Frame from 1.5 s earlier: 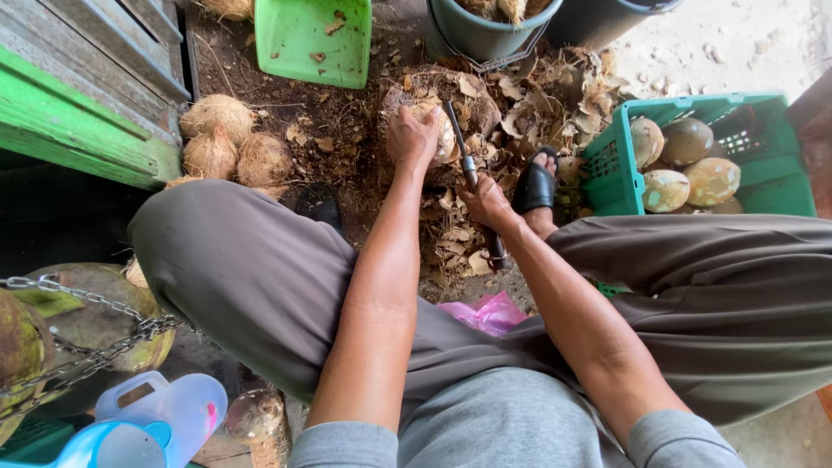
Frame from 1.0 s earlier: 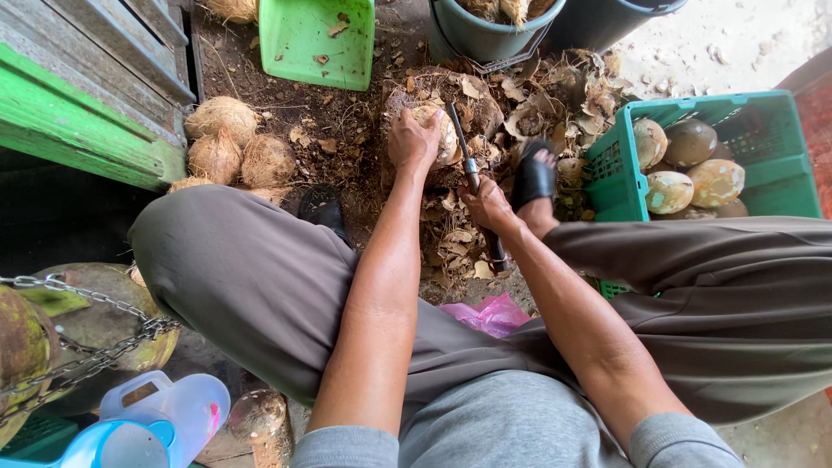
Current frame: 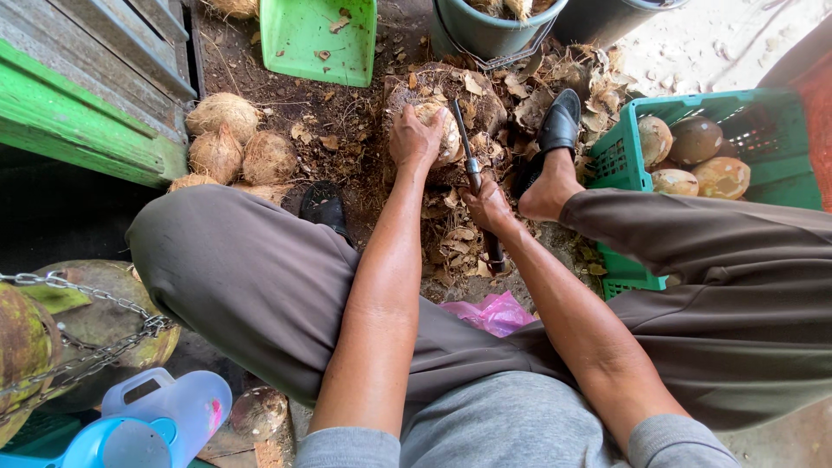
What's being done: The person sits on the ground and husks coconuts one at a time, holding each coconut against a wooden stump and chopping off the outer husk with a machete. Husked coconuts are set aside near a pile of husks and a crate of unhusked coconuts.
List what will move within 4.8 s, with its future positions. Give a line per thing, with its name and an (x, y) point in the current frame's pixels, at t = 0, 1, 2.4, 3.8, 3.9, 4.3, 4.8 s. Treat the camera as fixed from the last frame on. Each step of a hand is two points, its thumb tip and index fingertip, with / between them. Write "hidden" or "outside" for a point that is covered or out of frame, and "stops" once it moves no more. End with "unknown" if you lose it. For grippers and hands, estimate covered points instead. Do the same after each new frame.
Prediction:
partly shelled coconut: (434, 133) (431, 149) (403, 172) stops
machete: (476, 178) (470, 190) (460, 177) (460, 172) (463, 172) (453, 185) (446, 205)
left hand: (444, 110)/(407, 104) (448, 124)/(420, 130) (395, 137)/(396, 147) (401, 147)/(389, 144) (402, 147)/(391, 144) (411, 145)/(389, 138) (407, 150)/(379, 137)
right hand: (459, 195)/(471, 193) (461, 200)/(469, 198) (444, 197)/(454, 217) (443, 199)/(449, 220) (441, 199)/(446, 221) (439, 203)/(447, 224) (439, 218)/(446, 233)

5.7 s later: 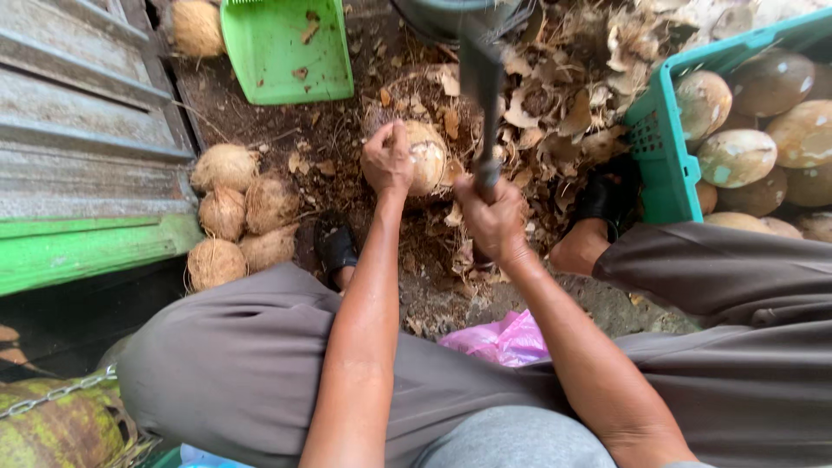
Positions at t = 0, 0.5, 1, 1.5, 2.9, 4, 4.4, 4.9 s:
machete: (486, 149) (460, 181) (471, 193) (473, 189) (482, 152) (462, 174) (476, 186) (467, 198)
left hand: (398, 122)/(404, 130) (401, 127)/(404, 142) (399, 127)/(398, 135) (403, 125)/(402, 140) (402, 129)/(399, 132) (402, 132)/(385, 140) (403, 133)/(388, 139) (419, 132)/(385, 133)
right hand: (457, 181)/(465, 202) (448, 200)/(461, 219) (456, 205)/(472, 222) (456, 202)/(471, 219) (463, 186)/(474, 207) (454, 201)/(468, 221) (462, 204)/(478, 221) (453, 213)/(468, 227)

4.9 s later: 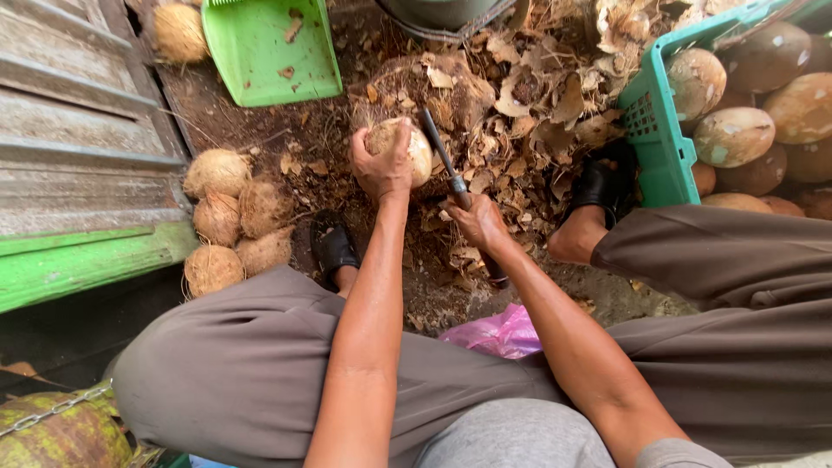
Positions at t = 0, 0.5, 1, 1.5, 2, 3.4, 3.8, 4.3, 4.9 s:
machete: (459, 187) (465, 160) (471, 151) (462, 171) (447, 196) (461, 184) (462, 167) (458, 186) (452, 181)
left hand: (404, 122)/(372, 125) (395, 124)/(383, 136) (396, 126)/(387, 131) (393, 129)/(388, 132) (388, 127)/(382, 131) (395, 134)/(383, 130) stops
right hand: (445, 203)/(461, 216) (449, 182)/(465, 199) (455, 182)/(468, 205) (443, 190)/(458, 211) (435, 205)/(448, 220) (445, 203)/(460, 218) (443, 189)/(457, 207) (450, 197)/(461, 208) (441, 204)/(456, 217)

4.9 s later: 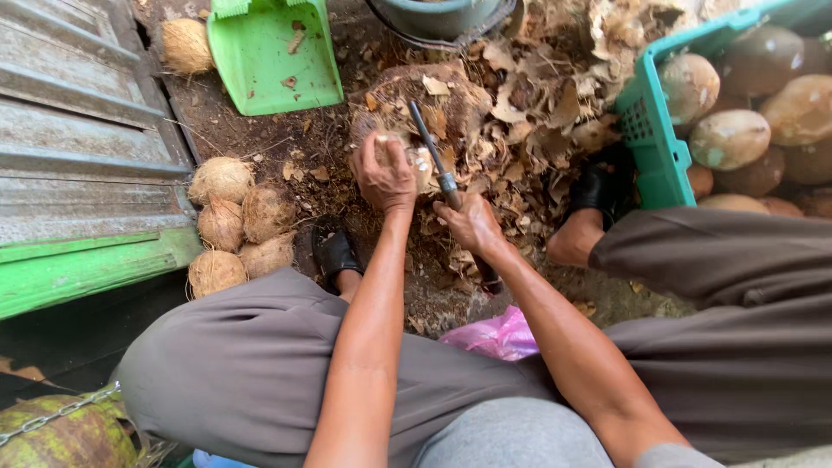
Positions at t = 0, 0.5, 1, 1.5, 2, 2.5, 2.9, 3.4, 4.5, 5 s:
machete: (449, 185) (461, 193) (459, 166) (455, 187) (462, 174) (462, 152) (473, 135) (465, 149) (452, 186) (461, 179)
left hand: (392, 138)/(381, 137) (398, 141)/(383, 130) (373, 136)/(377, 136) (382, 141)/(379, 151) (409, 139)/(375, 149) (378, 121)/(386, 140) (375, 120)/(384, 140) (380, 120)/(385, 140) (376, 135)/(378, 141) (379, 130)/(382, 140)
right hand: (438, 207)/(454, 219) (446, 217)/(457, 221) (441, 190)/(454, 209) (454, 205)/(454, 217) (453, 198)/(469, 201) (453, 185)/(465, 194) (454, 173)/(467, 192) (444, 178)/(456, 198) (440, 199)/(453, 216) (450, 196)/(459, 211)

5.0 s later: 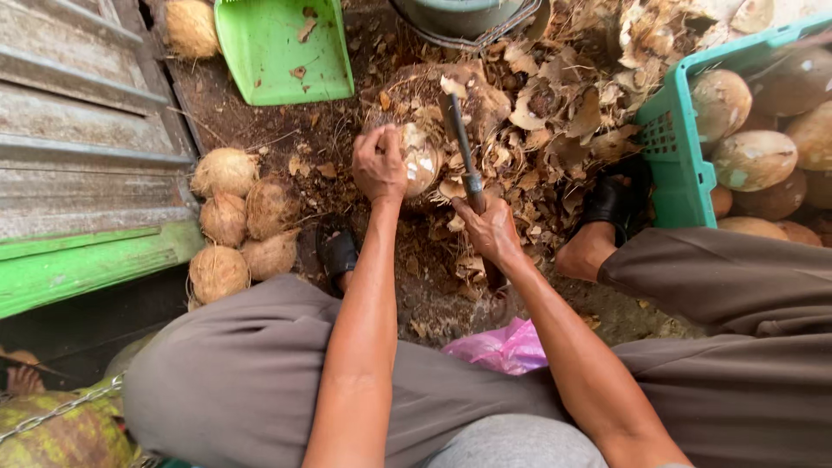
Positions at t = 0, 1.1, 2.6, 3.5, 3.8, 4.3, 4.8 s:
machete: (472, 182) (472, 172) (469, 181) (465, 165) (458, 186) stops
left hand: (389, 127)/(391, 136) (386, 136)/(386, 137) (403, 134)/(385, 143) (389, 129)/(389, 146) (400, 131)/(385, 136) (403, 136)/(390, 138) (408, 139)/(405, 140)

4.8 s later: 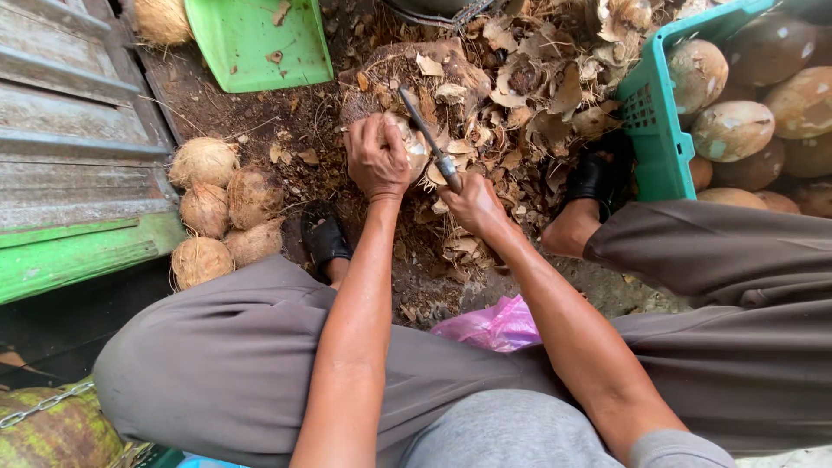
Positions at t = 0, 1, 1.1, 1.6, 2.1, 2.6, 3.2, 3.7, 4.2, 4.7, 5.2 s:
machete: (446, 168) (450, 168) (456, 164) (466, 154) (451, 168) (473, 168) (470, 165) (451, 166) (454, 173) (454, 169) (458, 176)
right hand: (441, 181)/(443, 186) (437, 198)/(451, 210) (444, 184)/(458, 198) (451, 180)/(457, 191) (439, 185)/(456, 198) (461, 183)/(473, 196) (458, 184)/(472, 197) (441, 179)/(452, 193) (444, 186)/(460, 203) (442, 189)/(463, 201) (447, 194)/(459, 207)

